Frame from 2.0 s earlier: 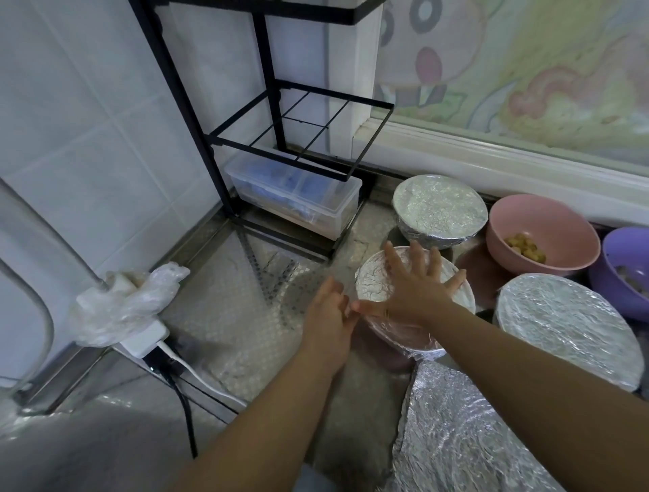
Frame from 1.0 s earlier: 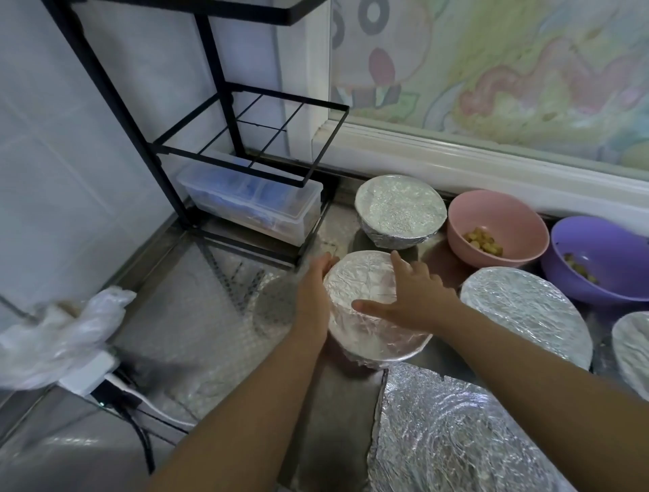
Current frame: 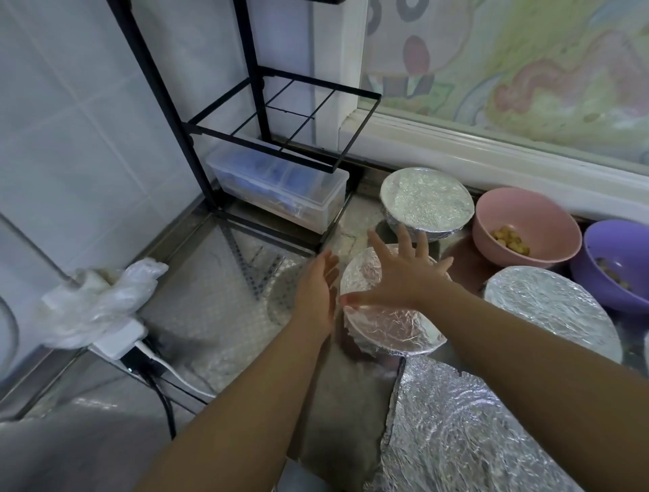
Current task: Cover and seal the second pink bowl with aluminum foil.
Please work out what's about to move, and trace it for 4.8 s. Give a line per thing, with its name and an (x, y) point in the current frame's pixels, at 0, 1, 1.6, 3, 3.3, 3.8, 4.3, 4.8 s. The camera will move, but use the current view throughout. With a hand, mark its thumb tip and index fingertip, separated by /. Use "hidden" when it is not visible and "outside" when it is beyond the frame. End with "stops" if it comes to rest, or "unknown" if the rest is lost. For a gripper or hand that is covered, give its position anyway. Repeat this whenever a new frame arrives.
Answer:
left hand: (325, 255)/(337, 254) (351, 336)/(356, 327) (354, 341)/(353, 335) (340, 297)/(378, 295) (309, 263)/(334, 279) (334, 287)/(363, 285) (336, 279)/(366, 272) (347, 316)/(353, 318)
right hand: (340, 304)/(370, 231) (342, 316)/(362, 244) (342, 316)/(363, 243) (339, 309)/(365, 245) (357, 280)/(399, 244) (342, 309)/(362, 241) (339, 306)/(368, 242) (335, 304)/(366, 237)

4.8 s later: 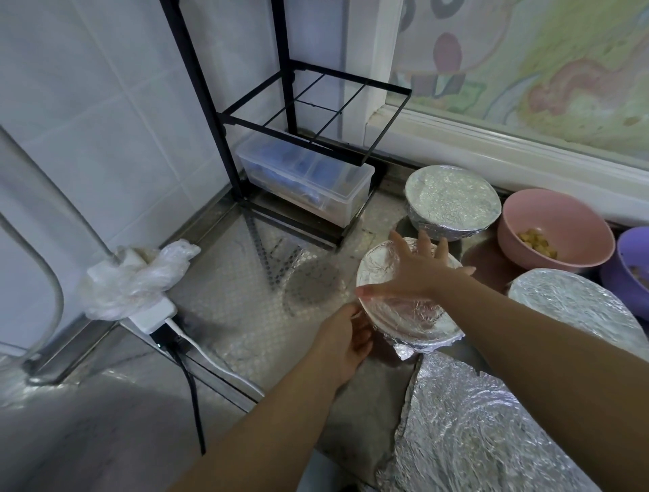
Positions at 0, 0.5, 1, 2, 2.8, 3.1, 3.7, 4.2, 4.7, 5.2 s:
left hand: (366, 308)/(372, 311) (367, 310)/(370, 314) (358, 313)/(366, 305) (351, 264)/(362, 272) (364, 326)/(360, 314) (364, 342)/(351, 316) (358, 338)/(359, 314) (360, 313)/(360, 314) (357, 304)/(349, 300) (356, 314)/(367, 283)
right hand: (356, 295)/(389, 232) (357, 297)/(390, 234) (355, 297)/(390, 234) (391, 285)/(444, 248) (364, 317)/(382, 242) (364, 318)/(382, 242) (362, 316)/(382, 242) stops

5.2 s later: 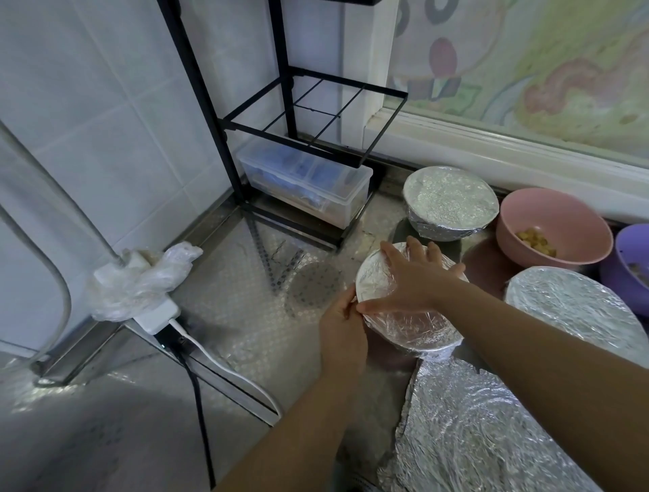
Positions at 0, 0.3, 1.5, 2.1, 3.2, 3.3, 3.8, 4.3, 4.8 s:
left hand: (356, 313)/(367, 283) (351, 304)/(363, 273) (375, 274)/(374, 275) (353, 263)/(370, 269) (358, 310)/(365, 319) (361, 308)/(363, 321) (360, 338)/(369, 320) (364, 335)/(363, 324) (364, 329)/(366, 323)

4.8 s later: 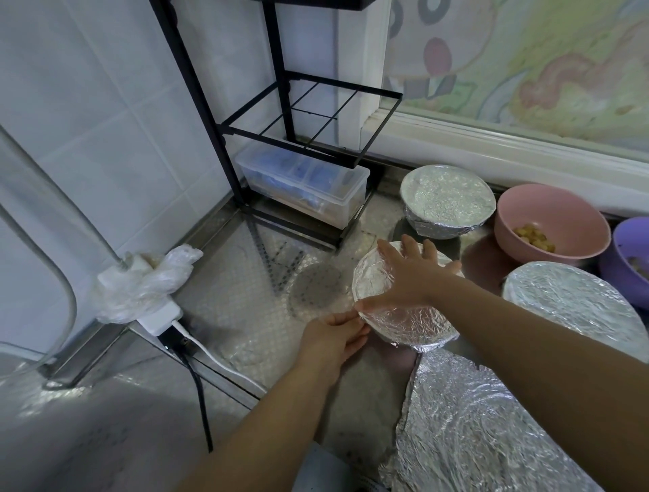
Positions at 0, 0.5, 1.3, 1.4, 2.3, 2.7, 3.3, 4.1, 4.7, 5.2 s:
foil-covered pink bowl: (408, 295) (408, 296) (422, 302) (423, 301) (421, 301) (423, 298) stops
left hand: (363, 328)/(365, 322) (355, 303)/(384, 304) (356, 250)/(368, 258) (354, 246)/(373, 262) (349, 287)/(382, 284) (358, 276)/(386, 280) (390, 353)/(395, 339) (396, 343)/(397, 340) (397, 345)/(381, 331) (379, 336)/(390, 330)
right hand: (356, 311)/(379, 241) (356, 308)/(380, 242) (392, 300)/(442, 249) (399, 299)/(450, 251) (375, 322)/(405, 243) (382, 316)/(410, 242) (383, 330)/(413, 251) stops

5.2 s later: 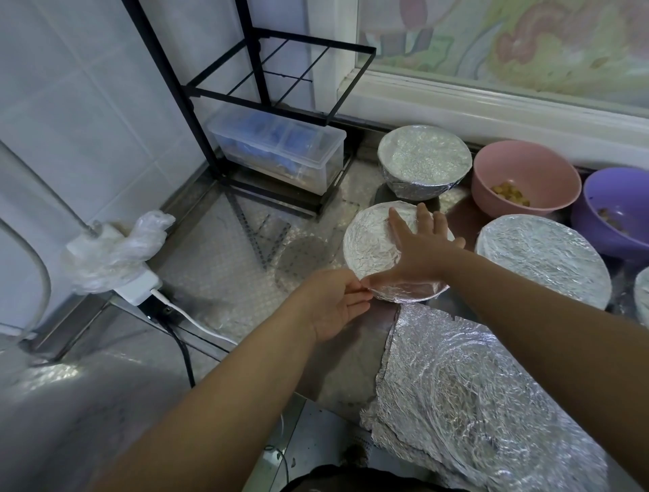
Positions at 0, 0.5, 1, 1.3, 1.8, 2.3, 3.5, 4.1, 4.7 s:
foil-covered pink bowl: (398, 253) (394, 248) (398, 247) (399, 246) (398, 244) (398, 244) (399, 238) (407, 235) (406, 233)
left hand: (358, 294)/(369, 289) (356, 270)/(365, 264) (359, 271)/(354, 257) (361, 272)/(355, 259) (361, 272)/(353, 257) (357, 263)/(350, 250) (381, 268)/(383, 269) (370, 250)/(373, 259) (367, 249)/(359, 255)
right hand: (363, 289)/(390, 212) (365, 265)/(405, 210) (367, 285)/(370, 281) (365, 279)/(371, 282) (364, 279)/(369, 283) (379, 294)/(382, 277) (395, 278)/(400, 281) (423, 260)/(419, 293) (415, 271)/(411, 292)

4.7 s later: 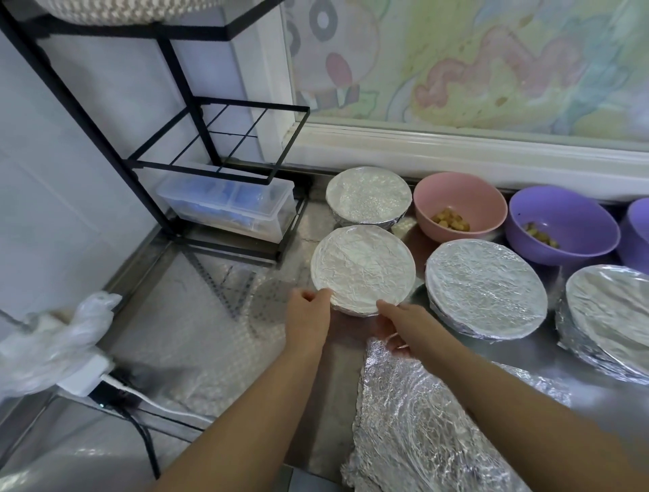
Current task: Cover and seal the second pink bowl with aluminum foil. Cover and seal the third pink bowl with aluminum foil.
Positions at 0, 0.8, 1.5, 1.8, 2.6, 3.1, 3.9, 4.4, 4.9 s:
pink bowl with food cubes: (459, 207) (458, 207) (501, 174) (529, 242) (518, 308) (514, 303) (608, 317) outside outside
crinkled aluminum foil sheet: (446, 428) (446, 428) (446, 428) (454, 432) (454, 426) (450, 425) (500, 443) (554, 475) (516, 479)
left hand: (327, 293)/(321, 300) (440, 310)/(440, 307) (434, 338)/(441, 331) (412, 404)/(390, 357) (373, 395)/(363, 364) (369, 389)/(359, 364) (439, 373)/(438, 343) (493, 404)/(487, 402) (472, 384)/(471, 390)
right hand: (376, 308)/(375, 329) (483, 241)/(478, 249) (534, 211)/(531, 208) (592, 300)/(578, 286) (581, 365)/(571, 348) (569, 359)/(572, 347) outside outside outside

